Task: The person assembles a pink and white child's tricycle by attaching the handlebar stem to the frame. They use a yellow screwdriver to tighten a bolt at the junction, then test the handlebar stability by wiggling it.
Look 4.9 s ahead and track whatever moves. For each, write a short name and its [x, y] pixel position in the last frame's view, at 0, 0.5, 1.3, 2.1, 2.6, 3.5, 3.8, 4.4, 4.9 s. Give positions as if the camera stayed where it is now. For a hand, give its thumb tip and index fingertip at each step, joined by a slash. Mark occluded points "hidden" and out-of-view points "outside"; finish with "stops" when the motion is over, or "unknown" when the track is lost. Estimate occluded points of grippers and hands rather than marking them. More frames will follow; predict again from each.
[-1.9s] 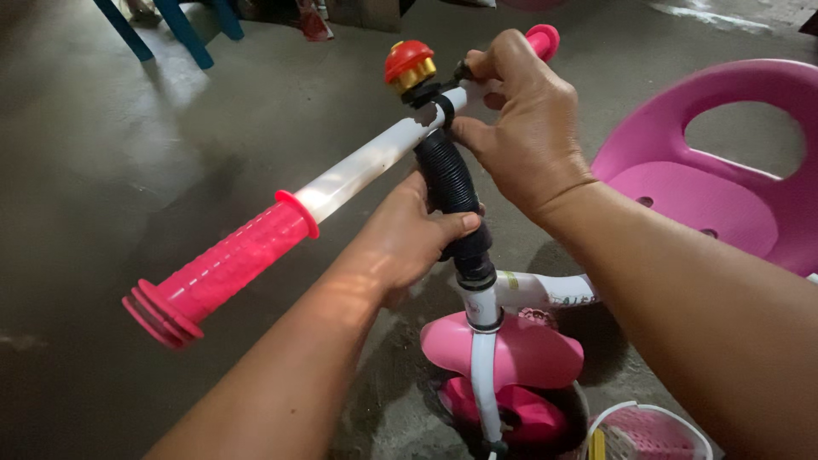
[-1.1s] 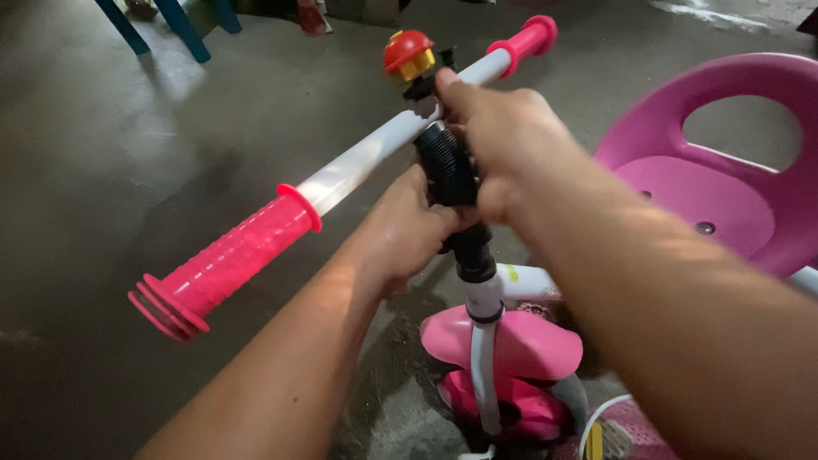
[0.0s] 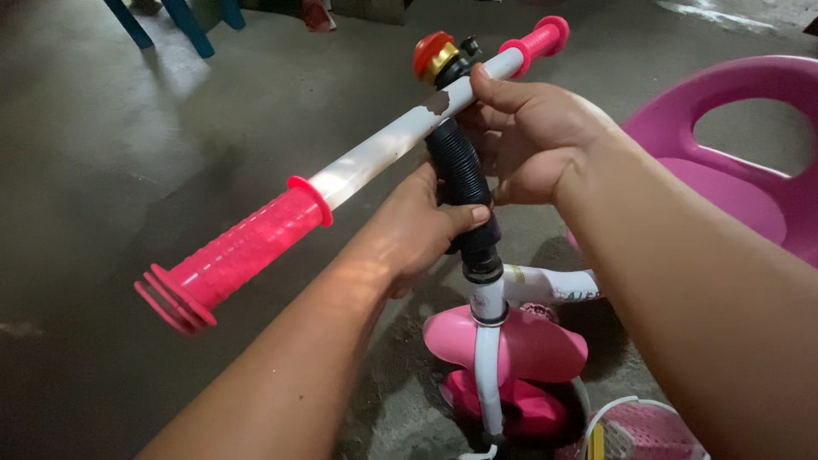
pink and white child's tricycle: [495, 289] [497, 291] [497, 283] [487, 284] [486, 282] [483, 285] [481, 276] [477, 272] [483, 267]
red and gold bicycle bell: [440, 60] [452, 60] [455, 31] [468, 24] [453, 40] stops
left hand: [486, 212]/[477, 171] [490, 212]/[478, 175] [484, 204]/[477, 167] [481, 209]/[476, 178] [471, 202]/[465, 170] [474, 221]/[458, 184] [480, 250]/[467, 233] [485, 275]/[460, 248] [348, 200]/[327, 176]
right hand: [474, 64]/[453, 106] [488, 62]/[465, 94] [488, 55]/[460, 79] [502, 46]/[474, 68] [484, 150]/[458, 181] [454, 288]/[482, 241] [459, 287]/[480, 240] [468, 275]/[480, 232] [464, 280]/[481, 237]

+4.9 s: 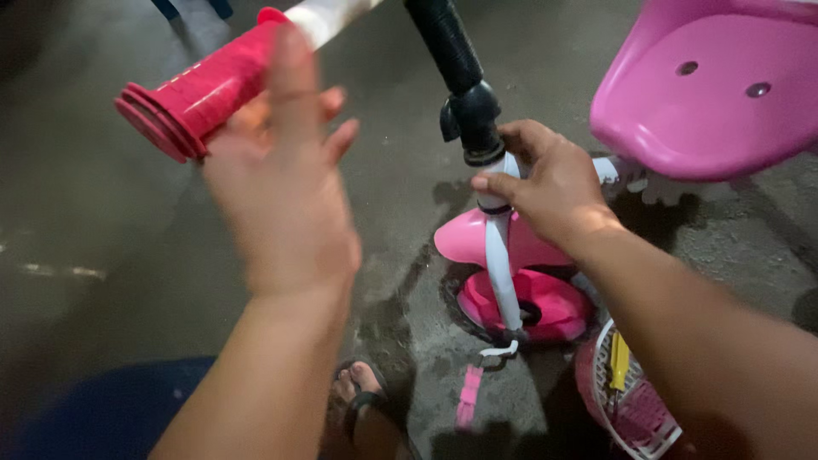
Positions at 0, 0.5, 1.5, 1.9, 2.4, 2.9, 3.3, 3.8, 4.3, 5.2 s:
pink and white child's tricycle: [496, 174] [496, 182] [487, 177] [481, 178] [484, 179] [476, 178] [476, 182] [483, 179] [485, 179] [476, 179]
left hand: [321, 70]/[304, 60] [249, 104]/outside [315, 121]/[283, 136] [274, 121]/[269, 126] [295, 100]/[280, 74] [304, 95]/[264, 41] [298, 117]/[268, 101] [303, 117]/[261, 107] [314, 131]/[259, 112] [265, 143]/[227, 135]
right hand: [477, 188]/[492, 143] [474, 188]/[497, 139] [467, 184]/[491, 138] [464, 182]/[492, 136] [470, 181]/[490, 137] [458, 182]/[490, 142] [463, 177]/[479, 140] outside outside outside

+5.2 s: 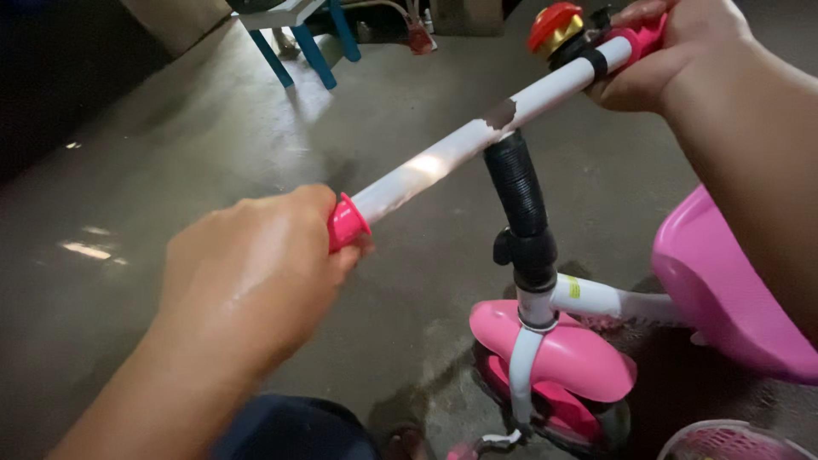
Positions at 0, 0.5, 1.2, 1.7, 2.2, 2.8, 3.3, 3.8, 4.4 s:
pink and white child's tricycle: [547, 300] [552, 305] [543, 304] [527, 275] [522, 274] [529, 269] [520, 268] [534, 271] [530, 268]
left hand: [356, 257]/[326, 244] [350, 273]/[314, 270] [355, 232]/[311, 198] [499, 345]/[454, 304] [535, 306]/[502, 276] [533, 287]/[517, 271] [529, 284]/[517, 272] [538, 289]/[519, 277] [539, 293]/[517, 285]
right hand: outside/[650, 24] outside/[677, 9] [597, 154]/[554, 184] [559, 307]/[560, 269] [558, 307]/[557, 265] [594, 312]/[604, 290] [561, 372]/[575, 319] [570, 359]/[553, 336] [657, 285]/[651, 287]

